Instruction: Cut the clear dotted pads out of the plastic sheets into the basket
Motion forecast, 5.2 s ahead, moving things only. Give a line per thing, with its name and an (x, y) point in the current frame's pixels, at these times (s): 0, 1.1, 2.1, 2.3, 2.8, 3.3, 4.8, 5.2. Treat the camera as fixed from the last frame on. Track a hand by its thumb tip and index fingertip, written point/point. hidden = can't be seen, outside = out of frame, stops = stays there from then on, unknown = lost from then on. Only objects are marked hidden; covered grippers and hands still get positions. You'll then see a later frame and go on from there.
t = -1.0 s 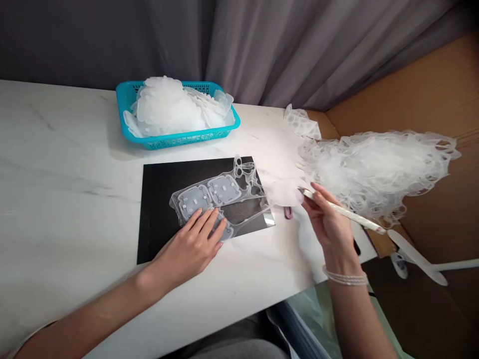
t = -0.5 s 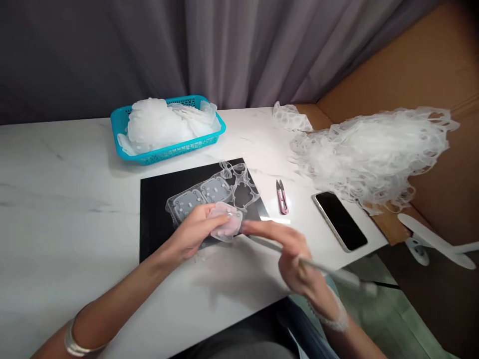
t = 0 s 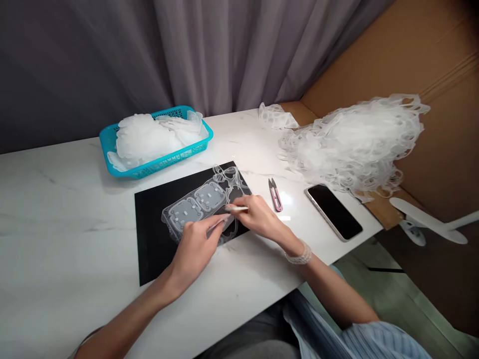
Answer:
white craft knife: (239, 208) (232, 255) (225, 222) (222, 224) (219, 239) (225, 235) (238, 190) (239, 190)
clear plastic sheet: (208, 202) (208, 202) (208, 204) (206, 204) (207, 202) (211, 202) (215, 216) (218, 218)
clear dotted pad: (224, 223) (214, 211) hidden hidden hidden hidden hidden hidden
clear dotted pad: (209, 195) (209, 195) (209, 195) (209, 195) (209, 195) (209, 195) (194, 205) (197, 209)
left hand: (224, 221)/(231, 215) (207, 206)/(214, 198) (201, 228)/(205, 212) (200, 228)/(204, 214) (201, 228)/(205, 214) (201, 228)/(202, 212) (187, 202)/(189, 192) (193, 198)/(198, 195)
right hand: (233, 203)/(241, 217) (221, 234)/(220, 232) (204, 212)/(199, 209) (200, 212)/(194, 210) (206, 220)/(194, 217) (209, 215)/(193, 211) (228, 180)/(237, 185) (210, 195)/(227, 190)

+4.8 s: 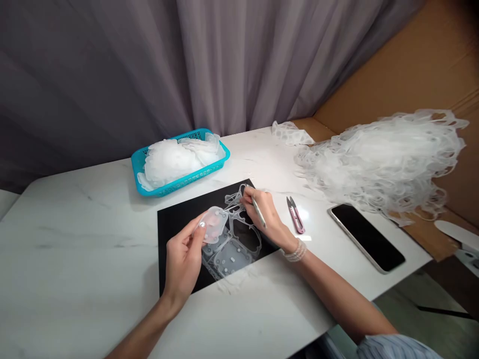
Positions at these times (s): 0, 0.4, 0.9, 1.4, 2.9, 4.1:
white craft knife: (257, 210) (259, 211) (258, 222) (254, 218) (293, 220) (298, 205)
clear dotted pad: (213, 224) (215, 229) (213, 215) (216, 223) (219, 214) (166, 154)
left hand: (208, 223)/(209, 212) (213, 218)/(217, 215) (226, 216)/(226, 209) (235, 221)/(232, 218) (192, 207)/(218, 197) (187, 168)/(184, 149)
right hand: (247, 200)/(256, 205) (231, 216)/(247, 210) (235, 213)/(248, 213) (250, 208)/(251, 212) (257, 200)/(276, 219) (273, 179)/(273, 199)

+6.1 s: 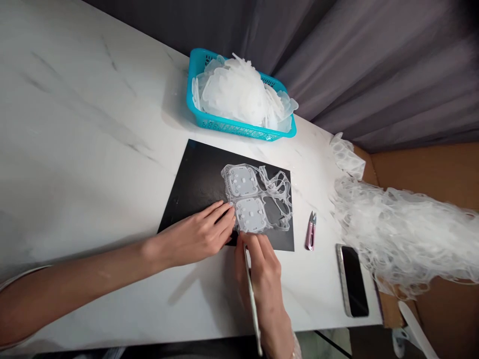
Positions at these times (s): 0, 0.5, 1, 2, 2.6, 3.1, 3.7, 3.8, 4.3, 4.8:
white craft knife: (251, 294) (242, 277) (400, 258) (357, 295) (315, 292) (357, 319) (298, 254) (293, 250) (395, 319) (304, 239)
clear plastic sheet: (254, 199) (257, 196) (260, 208) (262, 203) (262, 203) (262, 203) (260, 208) (260, 207) (296, 240) (253, 211)
clear dotted pad: (251, 214) (251, 214) (374, 249) (242, 222) (251, 217) (216, 80) (243, 65) stops
clear dotted pad: (242, 181) (242, 181) (242, 181) (242, 181) (242, 181) (242, 181) (246, 202) (246, 200) (274, 209) (251, 190)
left hand: (227, 235)/(242, 227) (224, 236)/(231, 227) (228, 235)/(233, 227) (220, 187)/(257, 209) (225, 196)/(249, 211) (235, 84)/(240, 43) (246, 180)/(238, 174) (248, 181)/(243, 181) (278, 174)/(277, 178) (237, 229)/(243, 209)
right hand: (245, 242)/(236, 254) (233, 234)/(224, 213) (393, 261)/(410, 258) (325, 236)/(311, 249) (273, 228)/(297, 256) (334, 256)/(317, 273) (285, 228)/(294, 238) (286, 227)/(292, 238) (341, 255)/(367, 277) (282, 213)/(278, 192)

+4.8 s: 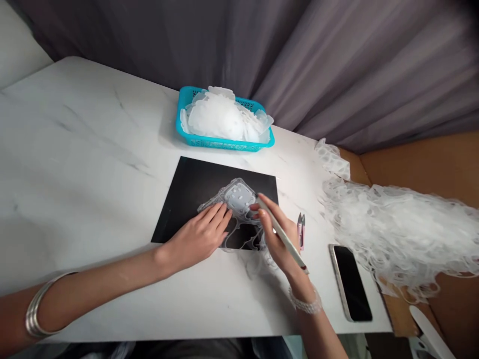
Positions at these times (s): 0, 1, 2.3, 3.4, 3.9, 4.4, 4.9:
white craft knife: (281, 234) (254, 251) (344, 232) (340, 279) (355, 285) (296, 263) (321, 288)
clear plastic sheet: (239, 214) (242, 208) (245, 221) (251, 218) stops
clear dotted pad: (239, 197) (239, 197) (285, 208) (233, 226) (232, 224) (227, 232) (234, 102)
left hand: (226, 232)/(231, 213) (227, 229)/(232, 213) (230, 215)/(239, 211) (220, 186)/(248, 200) (216, 189)/(243, 201) (232, 228)/(237, 213) (265, 83)/(242, 43)
right hand: (261, 212)/(258, 195) (238, 223)/(226, 210) (323, 209)/(314, 198) (335, 244)/(260, 231) (305, 224)/(300, 247) (261, 222)/(274, 240) (301, 244)/(303, 261)

